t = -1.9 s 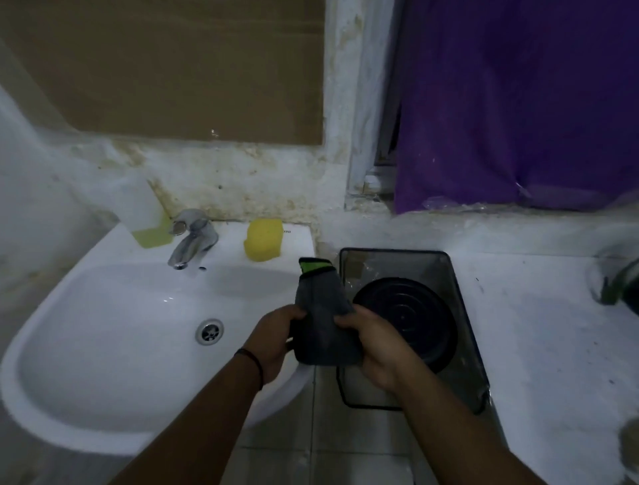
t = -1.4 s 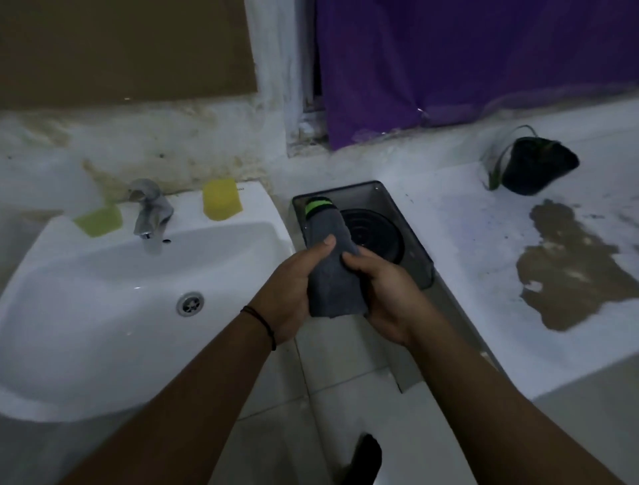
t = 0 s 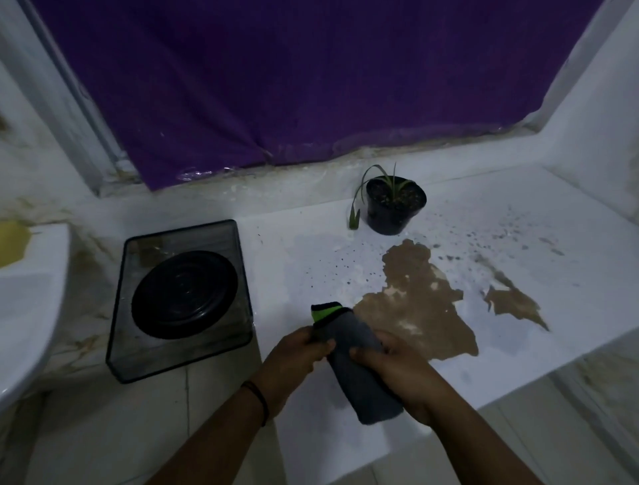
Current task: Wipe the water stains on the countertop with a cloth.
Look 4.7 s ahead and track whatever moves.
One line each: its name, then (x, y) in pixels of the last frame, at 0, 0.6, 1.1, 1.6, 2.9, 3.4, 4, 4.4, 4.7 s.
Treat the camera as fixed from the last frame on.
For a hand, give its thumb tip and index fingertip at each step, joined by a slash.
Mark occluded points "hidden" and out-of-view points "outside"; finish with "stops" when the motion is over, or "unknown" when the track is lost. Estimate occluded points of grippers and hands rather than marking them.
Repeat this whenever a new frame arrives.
gray and green cloth: (354, 362) (350, 254) (320, 284) (310, 303) (295, 373) (321, 379) (313, 368) (307, 352) (306, 317)
left hand: (331, 340)/(338, 332) (278, 314)/(274, 312) (269, 320)/(264, 310) (266, 358)/(261, 340) (252, 403)/(248, 392) (329, 364)/(284, 357) (309, 356)/(286, 343) (305, 354)/(289, 338) (308, 321)/(297, 311)
right hand: (352, 350)/(345, 342) (368, 272)/(356, 253) (334, 290)/(323, 282) (328, 310)/(314, 300) (318, 395)/(301, 387) (373, 299)/(364, 295) (368, 295)/(366, 281) stops

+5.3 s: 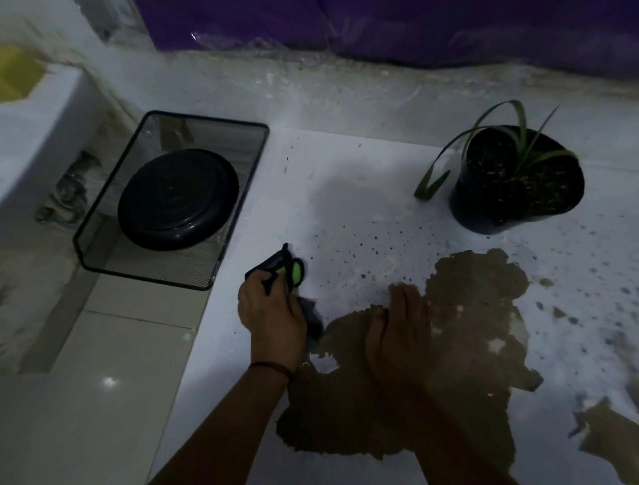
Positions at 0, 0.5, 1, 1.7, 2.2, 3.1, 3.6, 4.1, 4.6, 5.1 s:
gray and green cloth: (288, 285) (295, 264) (288, 258) (282, 286) (261, 306) (258, 261) (265, 279) (292, 279) (286, 267) (262, 273)
left hand: (282, 297)/(283, 280) (291, 269)/(294, 259) (282, 266)/(284, 264) (214, 334)/(212, 306) (192, 328)/(196, 298) (196, 334)/(194, 297) (195, 334)/(192, 298) (188, 342)/(186, 297) (205, 332)/(190, 297) (201, 332)/(201, 298)
right hand: (383, 309)/(393, 291) (384, 310)/(394, 290) (381, 309)/(394, 289) (266, 308)/(295, 263) (255, 321)/(266, 301) (246, 272)/(262, 258) (245, 292)/(268, 276) (280, 304)/(286, 276) (281, 290)/(287, 273) (254, 298)/(263, 268)

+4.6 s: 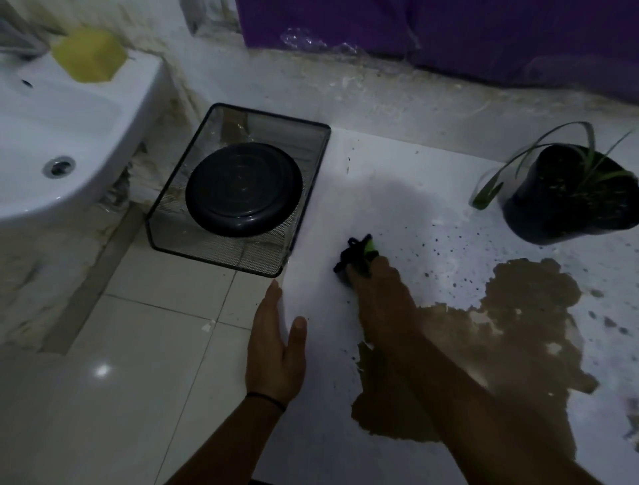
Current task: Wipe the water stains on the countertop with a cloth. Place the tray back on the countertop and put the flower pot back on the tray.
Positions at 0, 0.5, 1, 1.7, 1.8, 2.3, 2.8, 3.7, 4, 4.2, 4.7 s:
gray and green cloth: (356, 261) (336, 265) (344, 344) (263, 282) (179, 271) outside outside (105, 133) (110, 133) (111, 134) (94, 124)
left hand: (302, 314)/(274, 282) (297, 314)/(282, 284) (293, 305)/(307, 300) (240, 249)/(264, 228) (147, 229)/(181, 224) outside outside (81, 128)/(94, 129) (89, 143)/(104, 128) (91, 141)/(105, 127) (145, 124)/(153, 131)
right hand: (352, 283)/(355, 267) (330, 288)/(334, 261) (350, 323)/(340, 303) (307, 243)/(260, 249) (227, 236)/(189, 230) outside outside (111, 149)/(142, 134) (96, 147)/(109, 127) (99, 152)/(115, 129) (214, 172)/(220, 165)

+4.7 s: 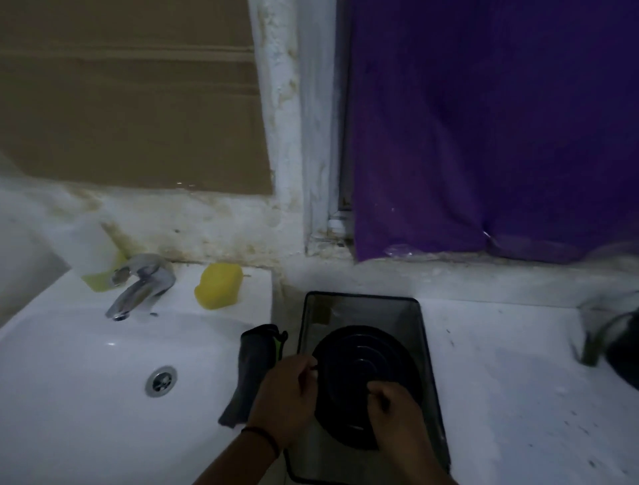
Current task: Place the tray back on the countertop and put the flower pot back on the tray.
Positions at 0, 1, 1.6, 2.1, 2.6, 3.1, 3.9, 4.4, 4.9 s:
round black tray: (364, 382) (367, 373) (336, 393) outside hidden hidden outside outside outside
left hand: (312, 366)/(318, 371) (347, 392)/(338, 368) (278, 396)/(272, 368) outside/(264, 456) unknown
right hand: (370, 395)/(366, 381) (396, 386)/(394, 382) (388, 435)/(377, 406) outside unknown

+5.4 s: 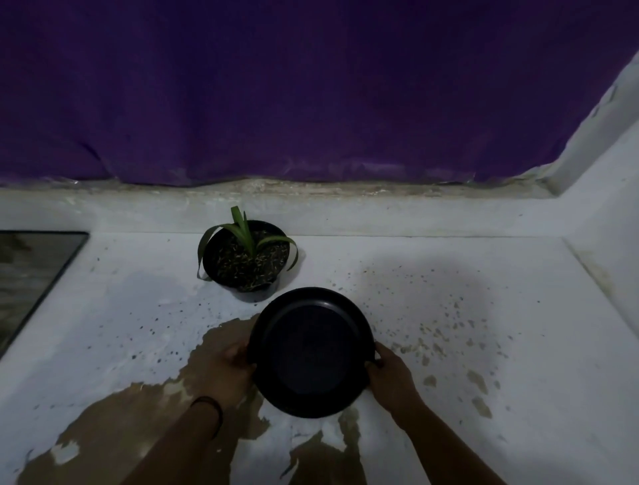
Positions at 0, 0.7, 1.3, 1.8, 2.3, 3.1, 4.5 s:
black flower pot with plant: (247, 259) (247, 259) (249, 257) (241, 242) (259, 234) (316, 313) (312, 340)
left hand: (252, 360)/(264, 355) (210, 303)/(200, 291) (205, 258)/(219, 253) (193, 241)/(206, 236) (187, 223)/(204, 219) (268, 322)/(271, 310) (246, 352)/(257, 358)
right hand: (371, 362)/(359, 346) (303, 306)/(302, 296) (266, 269)/(266, 260) (257, 257)/(262, 243) (291, 251)/(280, 241) (357, 334)/(349, 320) (367, 358)/(364, 360)

